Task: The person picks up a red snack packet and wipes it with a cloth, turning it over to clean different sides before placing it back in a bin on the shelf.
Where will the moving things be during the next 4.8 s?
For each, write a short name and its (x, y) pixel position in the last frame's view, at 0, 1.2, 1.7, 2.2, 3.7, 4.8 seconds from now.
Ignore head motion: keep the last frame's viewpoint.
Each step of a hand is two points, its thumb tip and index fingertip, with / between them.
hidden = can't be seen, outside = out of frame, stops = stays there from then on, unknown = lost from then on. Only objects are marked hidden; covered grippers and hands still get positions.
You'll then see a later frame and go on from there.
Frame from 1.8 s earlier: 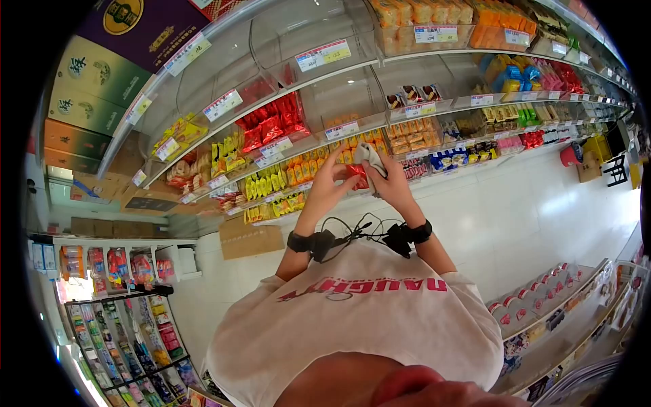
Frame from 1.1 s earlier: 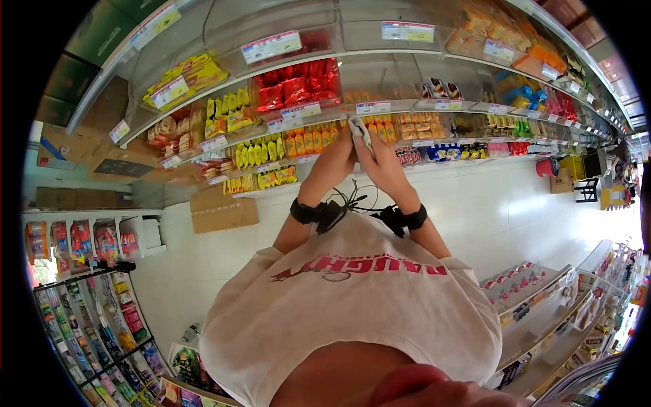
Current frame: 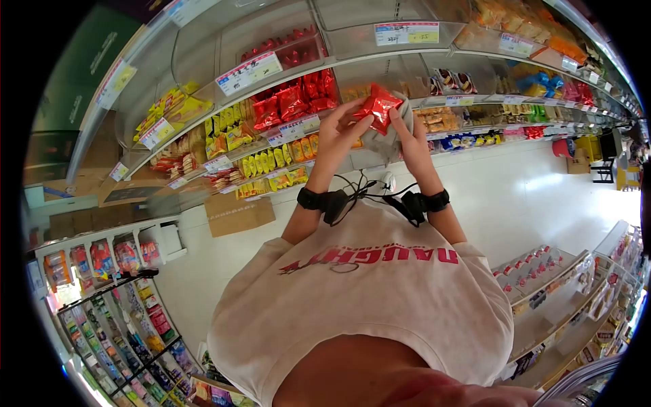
grey cloth: (393, 132) (422, 81) (375, 72) hidden (311, 130) (440, 151)
red snack packet: (377, 108) (409, 78) (366, 82) (355, 97) hidden (358, 98)
red snack packet: hidden hidden hidden hidden (295, 143) (432, 162)
left hand: (371, 119)/(366, 99) (396, 90)/(387, 75) (373, 102)/(371, 98) (303, 110)/(307, 119) (299, 149)/(289, 135) (434, 161)/(434, 143)
right hand: (396, 110)/(387, 109) (411, 77)/(404, 76) (364, 74)/(375, 75) (360, 95)/(367, 86) (307, 126)/(306, 125) (451, 168)/(435, 148)

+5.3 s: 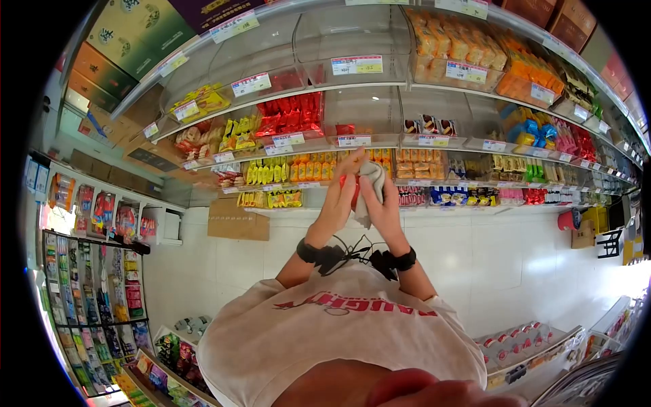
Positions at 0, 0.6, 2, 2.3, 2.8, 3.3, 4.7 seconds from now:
grey cloth: (371, 183) (267, 180) (273, 196) (306, 186) (381, 191) (401, 203) (323, 156)
red snack packet: (352, 190) hidden (239, 182) (271, 186) (347, 194) (396, 218) (287, 163)
left hand: (352, 173)/(365, 154) (257, 167)/(279, 164) (248, 185)/(247, 174) (284, 192)/(278, 176) (348, 196)/(336, 178) (396, 226)/(400, 208) (285, 158)/(295, 159)
right hand: (364, 181)/(364, 166) (271, 189)/(261, 167) (264, 193)/(270, 180) (296, 189)/(299, 187) (369, 187)/(371, 184) (413, 195)/(393, 193) (315, 160)/(323, 155)

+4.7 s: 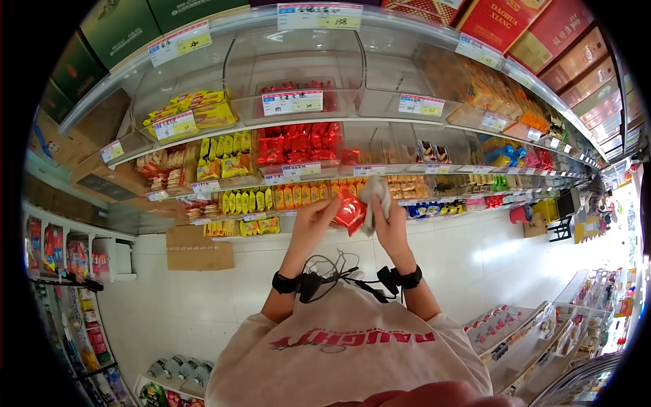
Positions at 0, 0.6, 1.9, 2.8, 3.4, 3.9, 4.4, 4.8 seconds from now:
grey cloth: (376, 198) (365, 205) (414, 141) (370, 140) (379, 140) (287, 135) (323, 161) (323, 176)
red snack packet: (349, 211) (347, 187) (393, 155) (369, 153) (354, 152) stops
red snack packet: hidden hidden hidden hidden hidden hidden (297, 153) (304, 186)
left hand: (337, 202)/(343, 202) (332, 188)/(337, 185) (394, 159)/(383, 141) (362, 147)/(357, 129) (316, 146)/(313, 139) (281, 153)/(272, 141) (306, 165)/(287, 134) (297, 178)/(292, 171)
right hand: (369, 203)/(372, 197) (367, 201)/(366, 187) (409, 142)/(404, 147) (369, 145)/(369, 142) (371, 146)/(365, 149) (283, 136)/(286, 142) (332, 137)/(316, 143) (317, 172)/(313, 175)

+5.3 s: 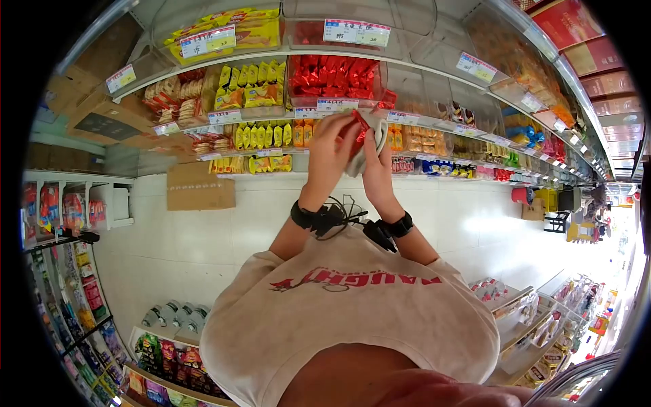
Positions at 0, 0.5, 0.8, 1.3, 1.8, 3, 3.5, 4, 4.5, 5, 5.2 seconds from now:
grey cloth: (370, 137) (426, 147) (465, 165) (495, 179) (491, 191) (411, 177) (359, 170) (373, 180) (435, 192) (452, 190) (445, 184)
red snack packet: (360, 132) (402, 146) (441, 159) (463, 175) (479, 188) (399, 182) (336, 187) (353, 183) (419, 191) (438, 169) (437, 167)
left hand: (356, 127)/(350, 117) (404, 137)/(398, 127) (444, 148)/(440, 141) (495, 181)/(488, 170) (490, 190)/(486, 181) (412, 194)/(406, 179) (339, 180)/(337, 174) (359, 180)/(359, 172) (425, 180)/(422, 172) (446, 177)/(434, 156) (440, 172)/(435, 151)
right hand: (371, 133)/(359, 128) (428, 138)/(416, 129) (456, 163)/(452, 157) (491, 190)/(495, 167) (489, 192)/(490, 178) (412, 183)/(400, 162) (351, 169)/(347, 168) (367, 177)/(369, 170) (431, 193)/(425, 182) (449, 194)/(455, 170) (448, 176)/(436, 169)

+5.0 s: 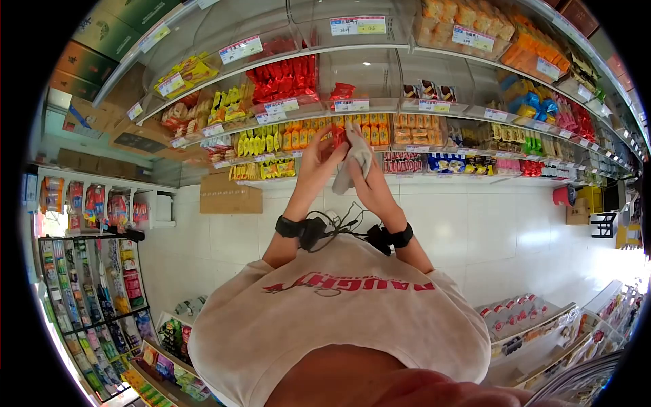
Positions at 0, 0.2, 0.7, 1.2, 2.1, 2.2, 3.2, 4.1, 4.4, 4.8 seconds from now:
grey cloth: (355, 158) (356, 154) (312, 121) (313, 124) (352, 82) (349, 84) (278, 74) (273, 88) (276, 79) (278, 94)
red snack packet: (339, 138) (337, 137) (280, 121) (303, 115) (344, 79) (344, 83) (363, 91) stops
left hand: (343, 144)/(336, 126) (333, 139)/(331, 121) (268, 126)/(263, 109) (287, 124)/(281, 98) (344, 89)/(346, 72) (342, 92)/(341, 73) (274, 72)/(272, 65) (253, 92)/(245, 75) (271, 82)/(261, 64) (271, 101)/(260, 79)
right hand: (351, 161)/(355, 135) (350, 143)/(348, 141) (303, 114)/(304, 110) (310, 111)/(313, 111) (354, 89)/(353, 75) (351, 90)/(350, 81) (277, 63)/(278, 47) (274, 97)/(271, 77) (277, 78)/(281, 60) (281, 102)/(279, 78)

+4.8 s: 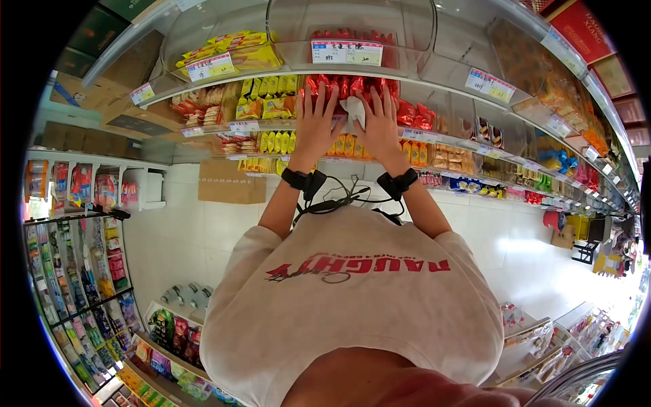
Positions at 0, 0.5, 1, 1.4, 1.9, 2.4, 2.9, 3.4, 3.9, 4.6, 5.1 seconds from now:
grey cloth: (354, 111) (358, 112) (403, 118) (370, 122) (407, 133) (441, 161) (486, 214) (484, 215) (452, 205) (475, 204) (480, 230)
red snack packet: hidden hidden hidden (355, 104) (359, 99) (409, 139) (468, 188) (448, 192) (423, 196) (434, 194) (457, 212)
left hand: (344, 117)/(337, 87) (333, 110)/(329, 88) (329, 110)/(328, 107) (359, 105)/(355, 100) (335, 110)/(336, 104) (387, 139)/(385, 133) (451, 183)/(448, 172) (474, 208)/(473, 193) (428, 192)/(429, 179) (424, 194)/(424, 177) (455, 223)/(454, 202)
right hand: (355, 121)/(360, 92) (361, 120)/(366, 89) (399, 118)/(398, 113) (370, 119)/(369, 117) (413, 132)/(417, 127) (430, 150)/(432, 138) (479, 208)/(475, 202) (473, 223)/(485, 199) (453, 200)/(449, 186) (481, 204)/(481, 188) (474, 219)/(477, 204)

